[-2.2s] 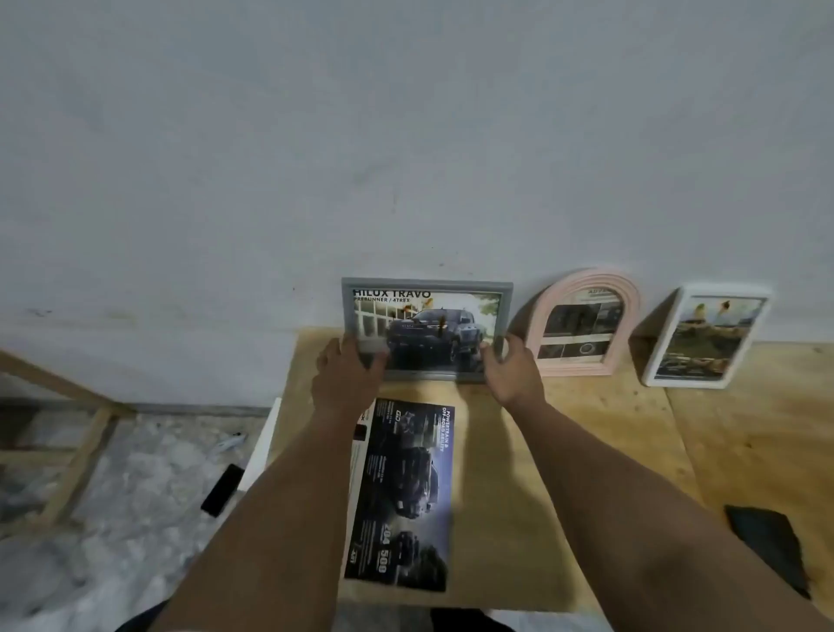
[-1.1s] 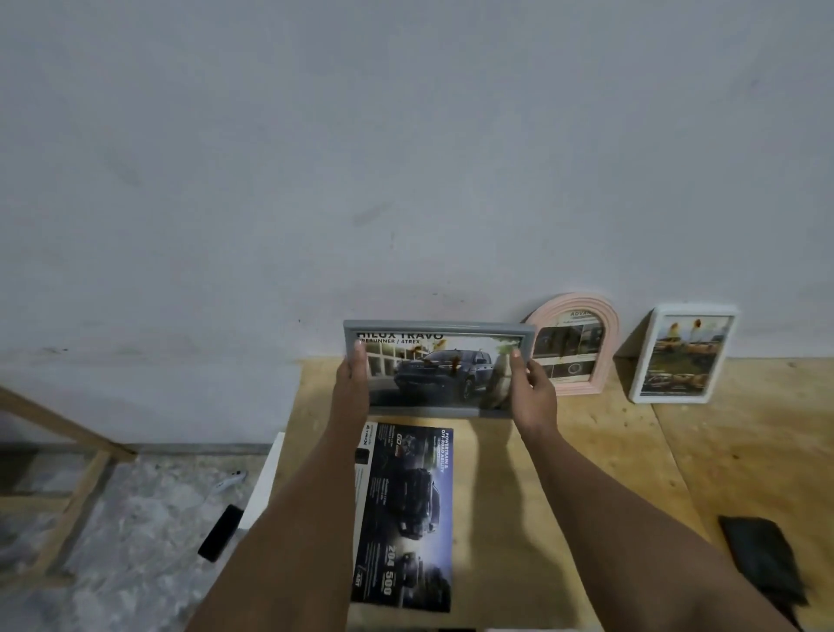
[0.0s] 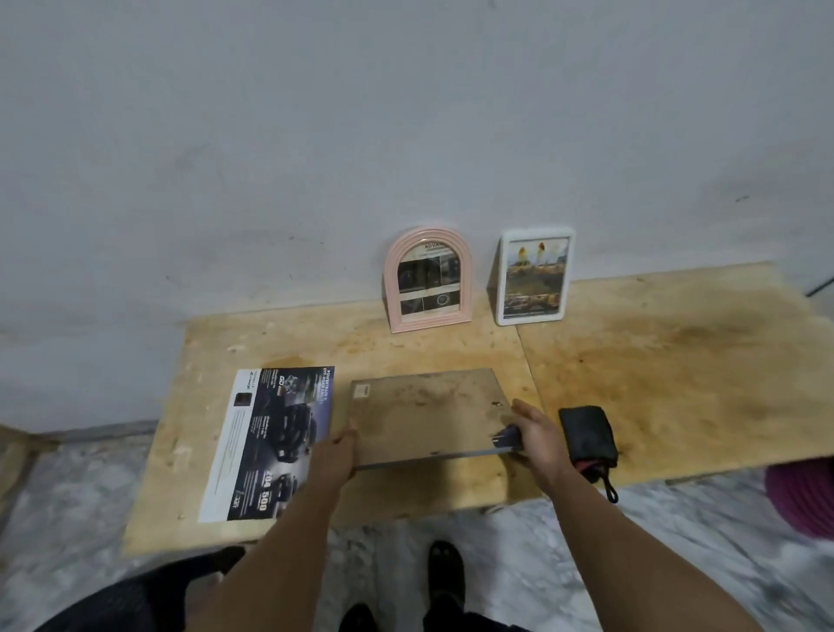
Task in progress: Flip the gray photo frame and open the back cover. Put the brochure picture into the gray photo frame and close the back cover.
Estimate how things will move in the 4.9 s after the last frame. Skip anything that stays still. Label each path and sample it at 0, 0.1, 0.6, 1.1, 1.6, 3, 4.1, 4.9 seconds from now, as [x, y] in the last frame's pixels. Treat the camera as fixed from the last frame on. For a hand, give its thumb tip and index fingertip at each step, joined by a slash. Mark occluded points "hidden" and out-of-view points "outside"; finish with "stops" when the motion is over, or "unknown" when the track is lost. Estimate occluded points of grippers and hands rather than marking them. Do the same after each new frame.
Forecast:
brown backing board: [429, 416] [426, 419] [424, 434] [425, 434] [427, 431] [496, 428] [597, 385] [605, 379]
Hilux picture with side mirror on reverse: hidden hidden hidden hidden hidden [397, 427] [397, 427] [445, 414]
left hand: [353, 429]/[358, 442] [357, 428]/[355, 441] [369, 426]/[360, 434] [381, 430]/[366, 435] [383, 431]/[359, 437] [384, 450]/[371, 455] [386, 457]/[376, 458] [397, 446]/[380, 436]
right hand: [516, 419]/[513, 407] [516, 423]/[512, 405] [507, 439]/[507, 449] [515, 441]/[506, 444] [505, 432]/[511, 444] [583, 430]/[575, 405] [585, 360]/[595, 348] [484, 424]/[503, 372]

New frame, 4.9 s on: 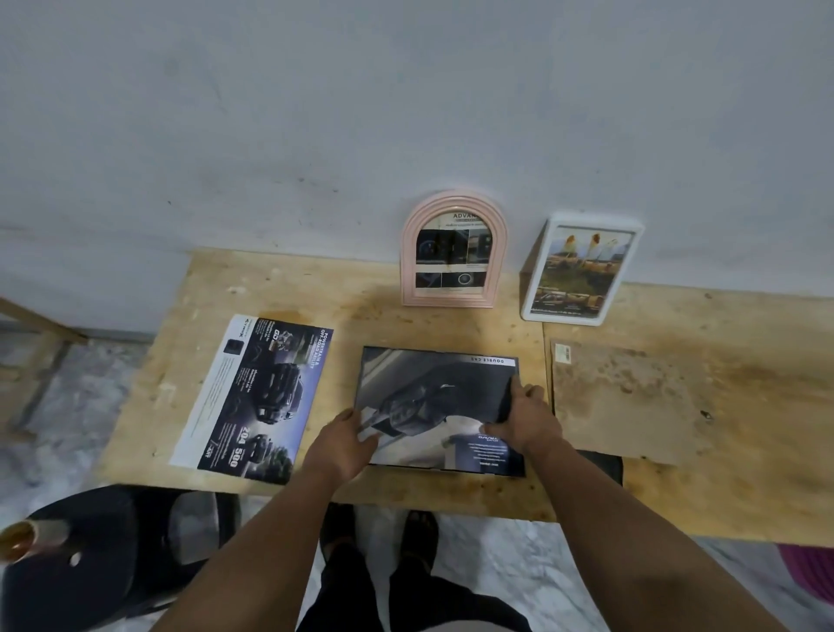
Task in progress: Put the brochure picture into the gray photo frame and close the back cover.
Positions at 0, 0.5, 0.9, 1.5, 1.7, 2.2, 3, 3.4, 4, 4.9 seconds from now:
Hilux picture with side mirror on reverse: [438, 410] [439, 411] [439, 410] [459, 403] [464, 370] [296, 315] [171, 383] [176, 382] [196, 386] [176, 388]
purple car brochure with interior photo on reverse: [254, 397] [254, 397] [254, 397] [254, 397] [254, 397] [254, 397] [254, 397] [245, 412] [267, 405] [360, 342]
left hand: [377, 436]/[365, 416] [376, 435]/[363, 413] [377, 437]/[362, 414] [375, 405]/[367, 418] [363, 371]/[368, 390] [250, 371]/[255, 401] [115, 445]/[72, 445] [172, 431]/[132, 402] [189, 451]/[151, 414] [259, 325]/[289, 347]
right hand: [478, 430]/[514, 375] [472, 425]/[511, 385] [472, 426]/[509, 391] [531, 379]/[519, 358] [510, 328]/[497, 308] [332, 268]/[312, 258] [219, 324]/[218, 313] [242, 378]/[271, 315] [279, 370]/[290, 314] [446, 338]/[445, 328]

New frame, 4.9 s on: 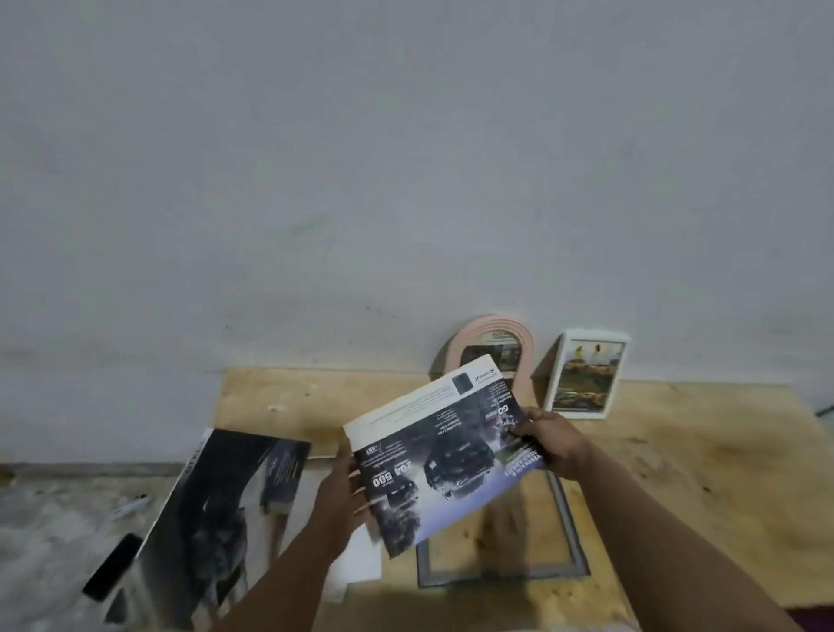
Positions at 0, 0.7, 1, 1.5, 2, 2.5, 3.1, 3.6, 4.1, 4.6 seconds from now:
brown backing board: [639, 485] [639, 485] [639, 485] [639, 485] [639, 485] [632, 490] [634, 485] [628, 483] [543, 476] [493, 503]
purple car brochure with interior photo on reverse: [443, 452] [510, 515] [511, 516] [505, 517] [508, 516] [498, 516] [498, 515] [500, 516] [494, 526] [544, 569]
left hand: [354, 444]/[376, 464] [456, 508]/[458, 517] [458, 518]/[459, 523] [451, 538]/[439, 536] [456, 556]/[437, 531] [450, 560]/[425, 542] [447, 557]/[422, 532] [447, 557]/[433, 538] [457, 557]/[445, 551] [435, 565]/[436, 572]
right hand: [514, 441]/[508, 432] [566, 532]/[559, 505] [570, 534]/[561, 516] [562, 536]/[568, 497] [596, 506]/[596, 491] [676, 512]/[722, 531] [709, 507]/[742, 512] [718, 509]/[733, 495] [631, 490]/[643, 466] [570, 527]/[593, 508]

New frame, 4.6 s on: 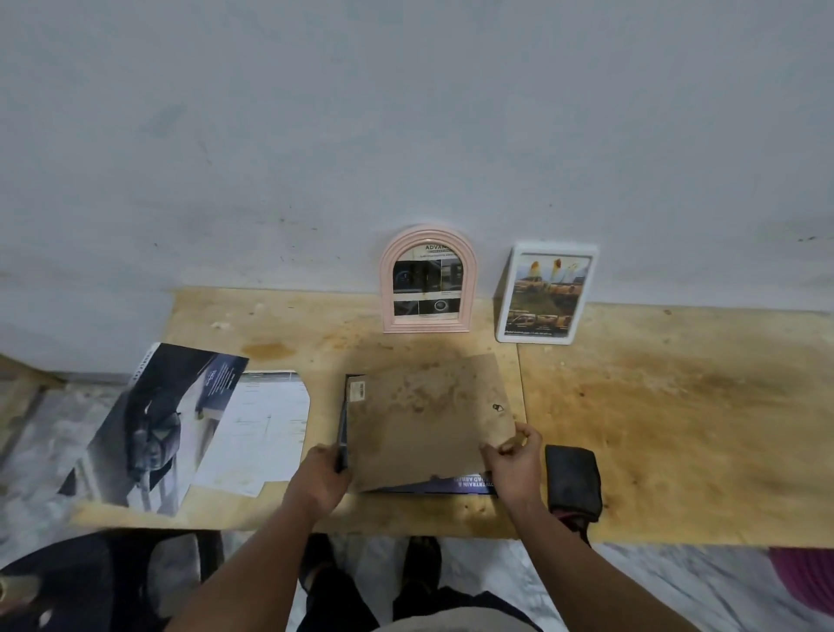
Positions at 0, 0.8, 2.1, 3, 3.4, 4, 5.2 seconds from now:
brown backing board: [427, 422] [416, 430] [415, 436] [416, 434] [418, 436] [422, 434] hidden
purple car brochure with interior photo on reverse: [450, 485] hidden hidden hidden hidden hidden [424, 429]
left hand: [343, 473]/[341, 479] [347, 462]/[342, 452] [383, 433]/[373, 385] [381, 462]/[350, 401] [348, 492]/[337, 456] [351, 469]/[340, 443] [345, 414]/[356, 424]
right hand: [484, 448]/[515, 432] [455, 451]/[473, 400] [433, 449]/[432, 387] [443, 458]/[456, 392] [465, 478]/[476, 420] [481, 442]/[491, 424] [563, 431]/[556, 426]

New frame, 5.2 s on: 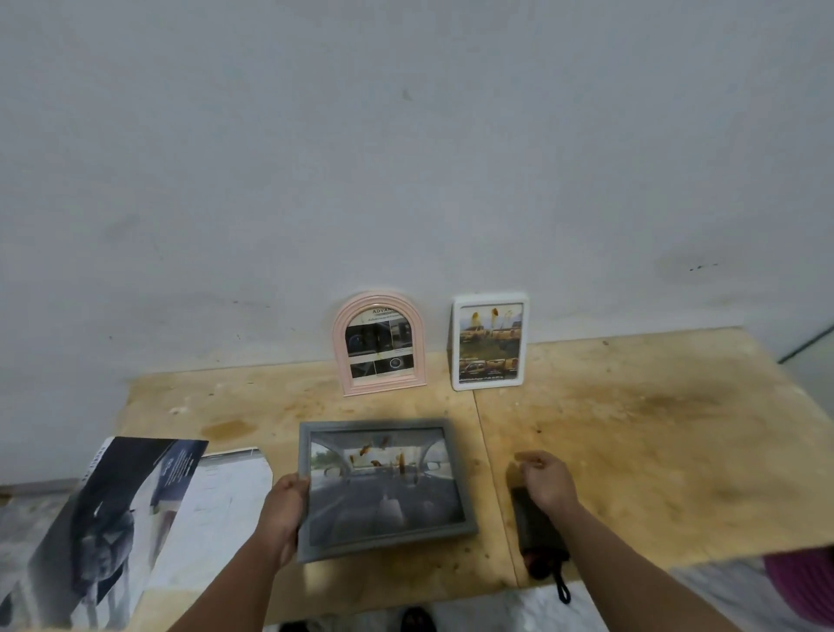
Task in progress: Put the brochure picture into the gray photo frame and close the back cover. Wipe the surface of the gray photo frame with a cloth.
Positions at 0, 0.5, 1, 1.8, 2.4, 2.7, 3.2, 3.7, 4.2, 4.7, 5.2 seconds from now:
black and red cloth: [537, 532] [535, 526] [476, 467] [387, 497] [350, 467] [337, 530] [334, 477] [339, 459] [346, 476] [346, 524] [356, 526]
left hand: [306, 484]/[319, 493] [326, 502]/[313, 498] [315, 539]/[298, 529] [322, 559]/[298, 505] [339, 552]/[305, 495] stops
right hand: [522, 471]/[516, 466] [534, 539]/[541, 533] [479, 461]/[468, 466] [383, 479]/[381, 494] [350, 470]/[353, 464] [337, 541]/[338, 531] [338, 483]/[340, 472] [343, 460]/[343, 452] [353, 476]/[341, 466] [357, 524]/[340, 513] [370, 532]/[352, 514]

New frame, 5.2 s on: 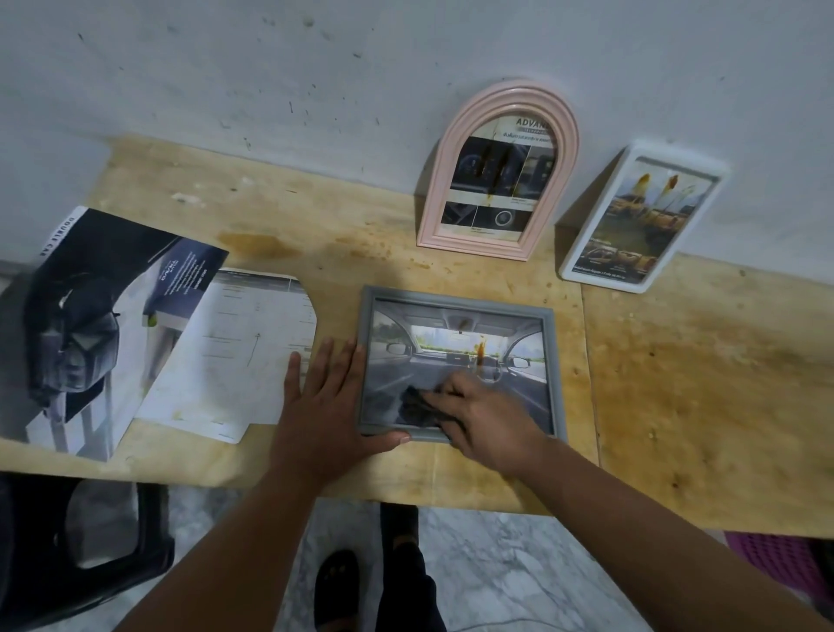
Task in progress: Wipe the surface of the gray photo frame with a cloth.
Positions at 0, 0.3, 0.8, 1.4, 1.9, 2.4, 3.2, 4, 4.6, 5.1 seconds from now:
black and red cloth: [420, 408] [457, 336] [468, 320] [464, 323] [408, 402] [474, 352] [484, 364] [475, 428] [415, 392] [489, 354]
right hand: [444, 421]/[421, 394] [469, 342]/[457, 319] [480, 319]/[475, 307] [475, 325]/[472, 321] [428, 409]/[411, 394] [489, 364]/[481, 353] [506, 382]/[495, 356] [502, 448]/[478, 421] [438, 409]/[428, 382] [499, 374]/[499, 347]

